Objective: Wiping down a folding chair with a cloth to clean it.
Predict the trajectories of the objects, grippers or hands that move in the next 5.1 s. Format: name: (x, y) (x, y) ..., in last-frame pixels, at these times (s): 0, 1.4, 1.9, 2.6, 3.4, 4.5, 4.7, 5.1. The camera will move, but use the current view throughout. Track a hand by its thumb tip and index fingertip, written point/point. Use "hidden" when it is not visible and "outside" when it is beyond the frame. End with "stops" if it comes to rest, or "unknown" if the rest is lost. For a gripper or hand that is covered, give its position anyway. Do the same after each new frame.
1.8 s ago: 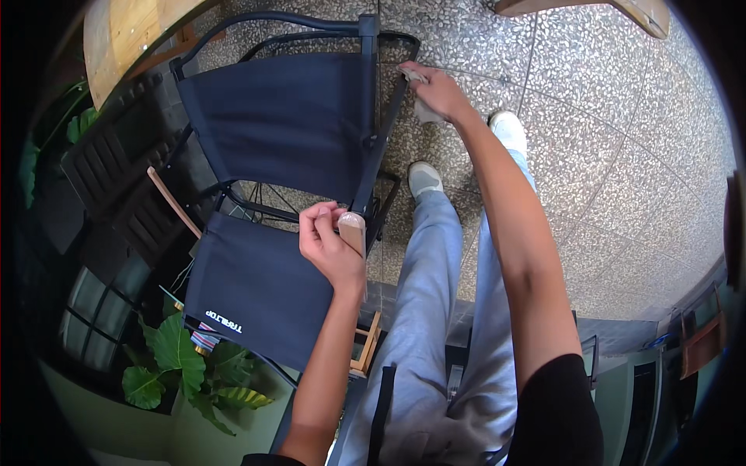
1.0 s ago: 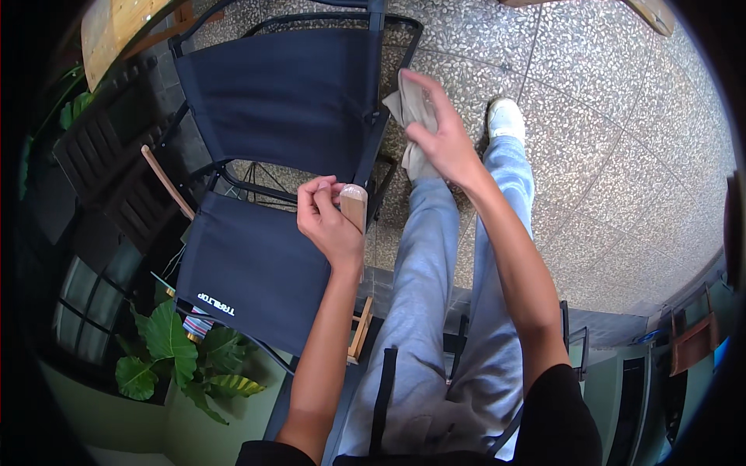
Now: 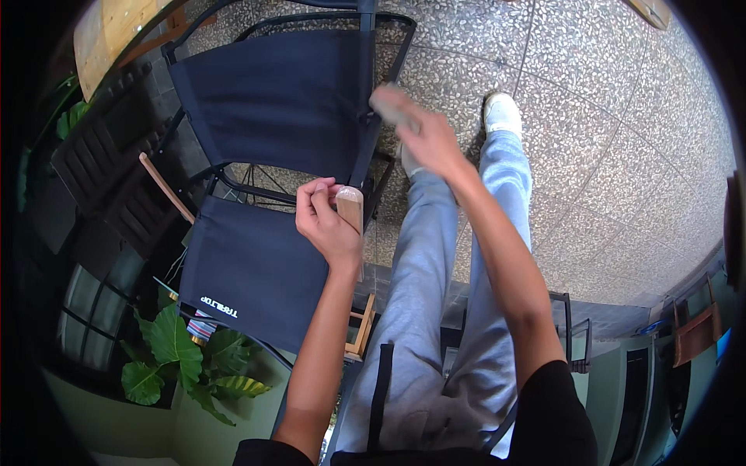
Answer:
gray-beige cleaning cloth: (394, 110) (373, 234) (404, 96) (365, 180) (381, 152) (422, 112) (450, 128) (461, 134)
left hand: (318, 186)/(335, 183) (323, 181)/(337, 176) (322, 177)/(335, 172) (303, 178)/(317, 174) (311, 184)/(323, 181) (314, 186)/(327, 182) stops
right hand: (405, 130)/(387, 98) (376, 224)/(370, 173) (410, 80)/(401, 74) (383, 144)/(362, 148) (390, 121)/(372, 128) (437, 103)/(412, 90) (475, 115)/(438, 98) (483, 121)/(448, 104)

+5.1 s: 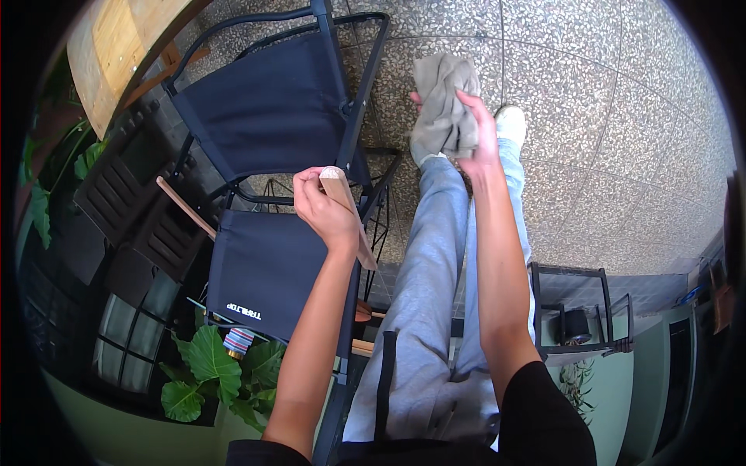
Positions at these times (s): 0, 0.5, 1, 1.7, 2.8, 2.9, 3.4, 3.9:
gray-beige cleaning cloth: (445, 107) (456, 115) (436, 109) (384, 125) (365, 192) (370, 195) (369, 209) (371, 216)
left hand: (311, 177)/(327, 173) (311, 176)/(327, 172) (315, 174)/(327, 172) (318, 173)/(331, 173) (314, 173)/(326, 173) (318, 173)/(325, 175) (308, 169)/(317, 164) (299, 167)/(311, 162)
right hand: (462, 89)/(429, 82) (482, 99)/(443, 85) (439, 110)/(419, 87) (378, 101)/(369, 114) (360, 175)/(353, 188) (365, 188)/(359, 197) (372, 225)/(367, 223) (374, 235)/(354, 218)

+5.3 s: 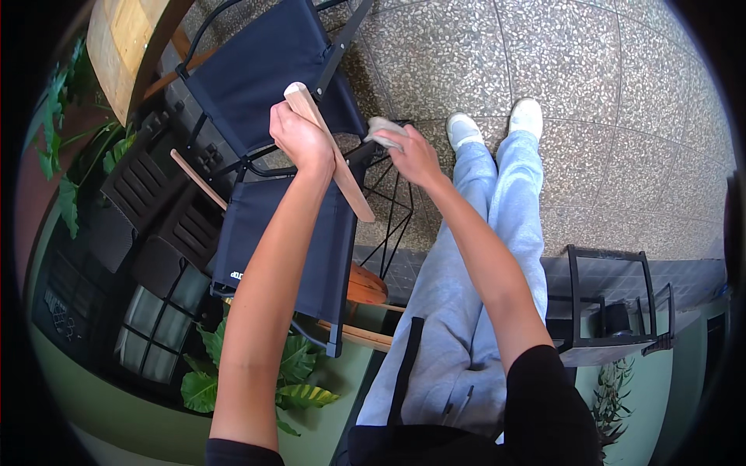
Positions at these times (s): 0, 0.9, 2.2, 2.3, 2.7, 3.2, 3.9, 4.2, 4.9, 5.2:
gray-beige cleaning cloth: (384, 132) (374, 139) (393, 125) (408, 122) (370, 144) (384, 149) (376, 144) (383, 151) (391, 149) (395, 153)
left hand: (283, 104)/(302, 103) (286, 106)/(307, 106) (283, 109)/(305, 109) (295, 101)/(318, 102) (281, 108)/(302, 111) (285, 102)/(312, 101) stops
right hand: (392, 152)/(375, 135) (387, 160)/(365, 143) (402, 141)/(386, 129) (413, 133)/(400, 122) (375, 169)/(358, 147) (382, 177)/(372, 141) (378, 171)/(363, 137) (388, 179)/(370, 147) (391, 173)/(379, 143) (392, 173)/(384, 147)

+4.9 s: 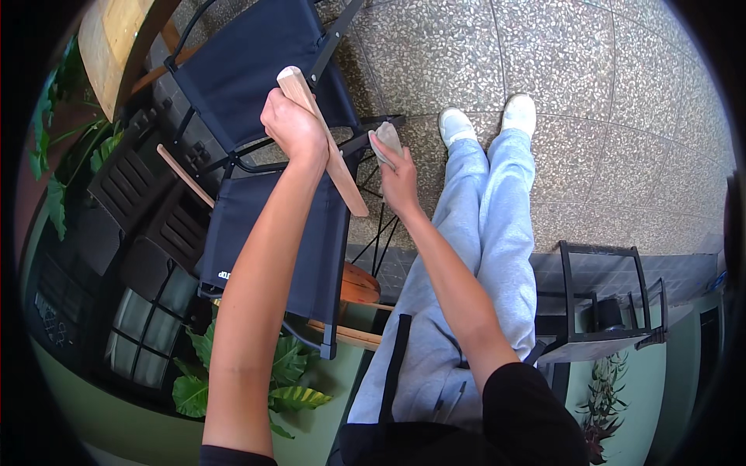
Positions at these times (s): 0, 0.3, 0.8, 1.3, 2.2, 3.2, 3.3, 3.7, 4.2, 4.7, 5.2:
gray-beige cleaning cloth: (387, 142) (390, 147) (394, 143) (398, 146) (395, 136) (392, 130) (395, 134) (391, 131) (384, 141) (368, 131) (400, 145)
left hand: (277, 91)/(303, 92) (276, 90)/(304, 90) (281, 89)/(308, 90) (278, 90)/(305, 90) (276, 91)/(304, 92) (279, 91)/(307, 91) (280, 92)/(307, 91) (272, 95)/(299, 91) (263, 101)/(290, 96) (262, 101)/(288, 96) (277, 94)/(303, 92)
right hand: (386, 167)/(375, 136) (388, 167)/(379, 140) (394, 165)/(384, 134) (398, 168)/(387, 141) (398, 153)/(387, 129) (391, 151)/(383, 126) (395, 157)/(384, 130) (395, 151)/(387, 122) (381, 163)/(380, 127) (381, 151)/(366, 125) (395, 145)/(387, 121)

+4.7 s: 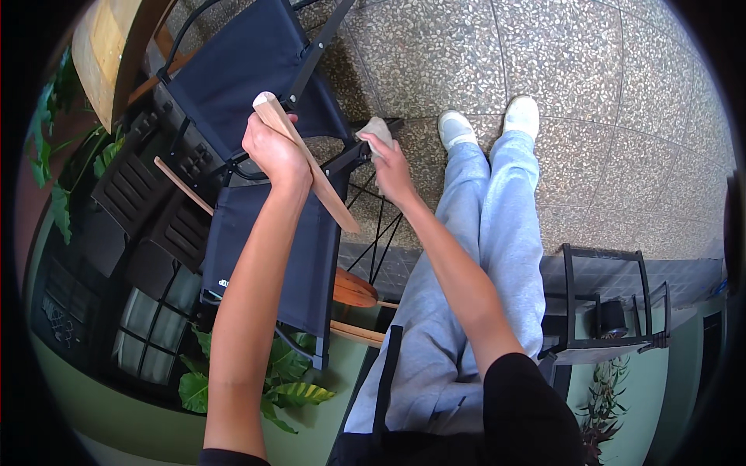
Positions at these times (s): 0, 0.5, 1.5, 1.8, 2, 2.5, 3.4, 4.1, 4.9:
gray-beige cleaning cloth: (375, 135) (409, 149) (378, 197) (359, 169) (375, 156) (392, 185) (385, 170) (417, 138) (400, 142)
left hand: (262, 111)/(289, 105) (277, 104)/(305, 100) (273, 89)/(304, 88) (274, 92)/(301, 88) (277, 92)/(304, 89) (275, 92)/(301, 91) (279, 90)/(304, 87) (283, 87)/(316, 88) (273, 95)/(307, 90)
right hand: (389, 156)/(373, 129) (404, 150)/(396, 124) (361, 175)/(361, 186) (356, 178)/(357, 169) (376, 161)/(369, 154) (394, 169)/(380, 173) (374, 149)/(370, 157) (416, 122)/(410, 128) (413, 123)/(403, 126)

